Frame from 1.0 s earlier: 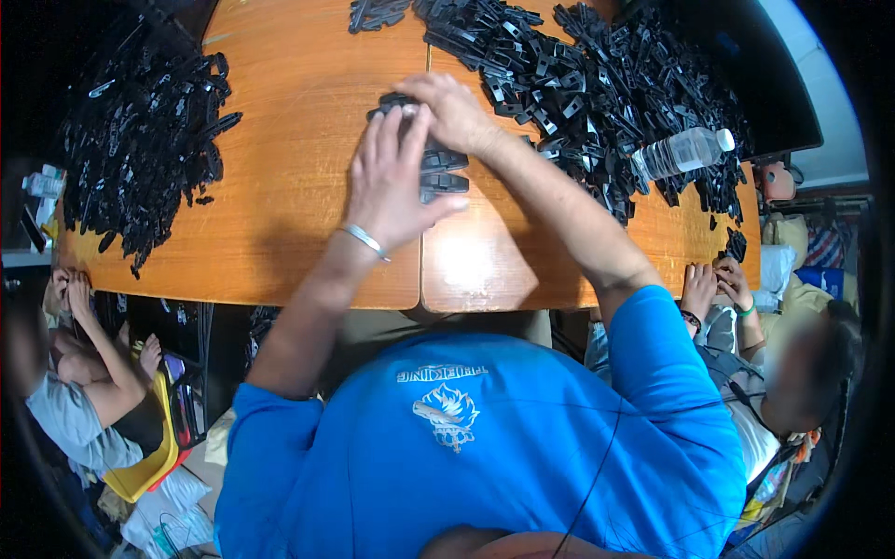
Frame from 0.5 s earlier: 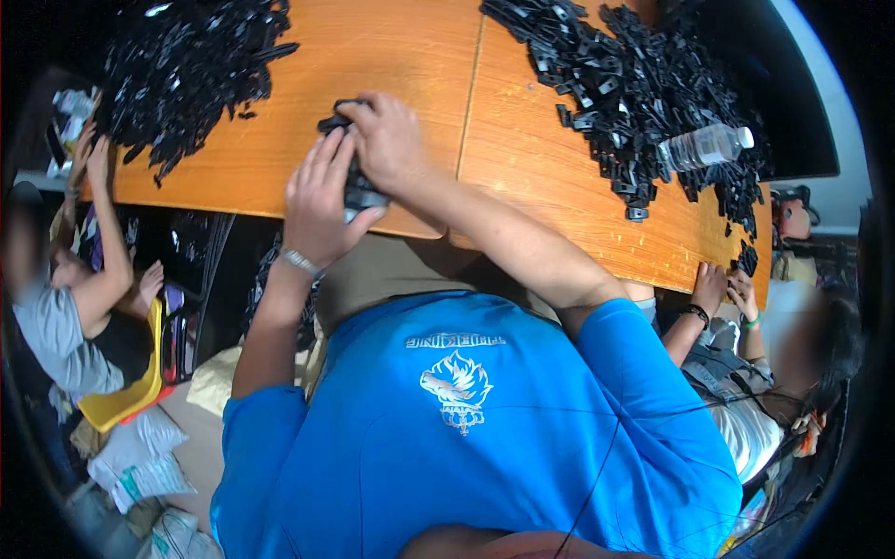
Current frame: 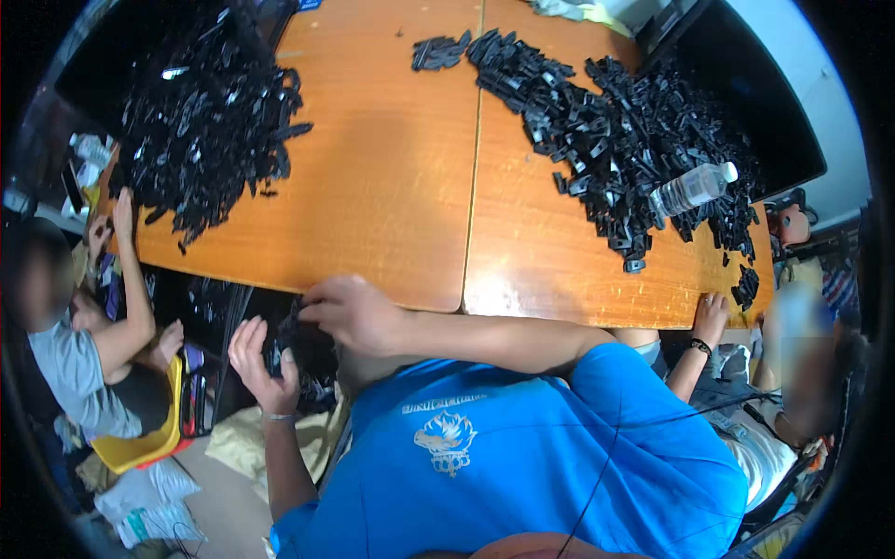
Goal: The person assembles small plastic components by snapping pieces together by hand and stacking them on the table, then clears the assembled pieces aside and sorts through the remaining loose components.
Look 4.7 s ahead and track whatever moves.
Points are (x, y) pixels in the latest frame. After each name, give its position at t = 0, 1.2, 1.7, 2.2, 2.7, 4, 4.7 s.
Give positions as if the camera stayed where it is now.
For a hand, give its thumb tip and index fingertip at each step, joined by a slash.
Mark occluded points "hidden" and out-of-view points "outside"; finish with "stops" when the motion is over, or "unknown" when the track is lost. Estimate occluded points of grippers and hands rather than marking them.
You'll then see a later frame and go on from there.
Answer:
tiny black plastic piece: (400, 32) (400, 32) (386, 57) hidden hidden hidden hidden
left hand: (287, 346)/(264, 322) (444, 70)/(447, 57) (381, 61)/(387, 57) (273, 315)/(287, 305) (536, 65)/(540, 55) (541, 136)/(540, 124) (599, 107)/(586, 91)
right hand: (327, 324)/(310, 311) (451, 202)/(442, 196) (450, 202)/(442, 197) (447, 192)/(441, 189) (440, 205)/(435, 199) (433, 201)/(428, 196) (434, 199)/(431, 196)

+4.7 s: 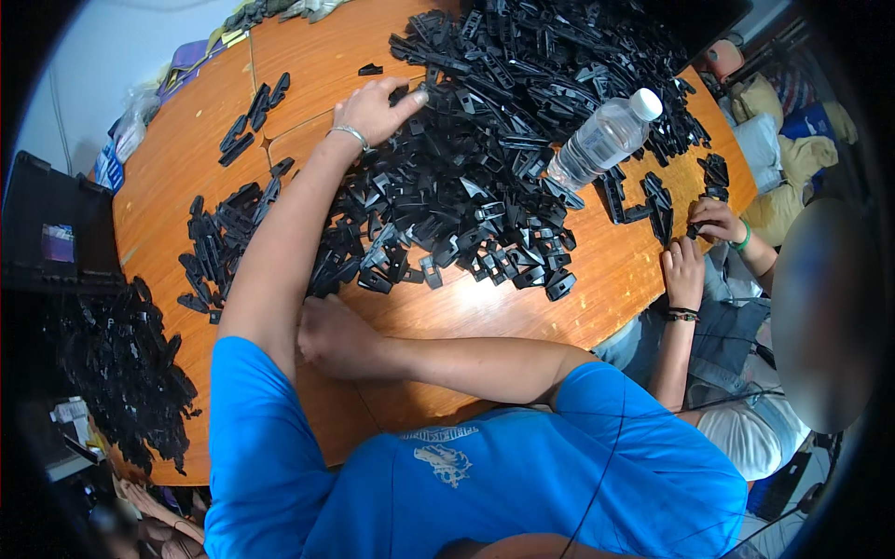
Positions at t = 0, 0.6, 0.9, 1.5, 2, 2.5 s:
heap of long black plastic levers: (238, 240) (238, 240) (238, 240) (238, 240) (238, 240) (233, 354)
heap of black slotted plastic pieces: (450, 196) (454, 222) (447, 219) stops
small bunch of black plastic levers: (253, 119) (253, 119) (253, 119) (231, 141) (252, 187) (208, 243)
left hand: (420, 97)/(400, 80) (440, 142)/(429, 133) (385, 78)/(374, 61) (305, 101)/(303, 79) (248, 179)/(247, 158) (269, 306)/(251, 275)
right hand: (307, 344)/(304, 339) (305, 342)/(297, 337) (306, 354)/(296, 353) (306, 350)/(299, 350) (310, 346)/(305, 347) (355, 309)/(345, 306)

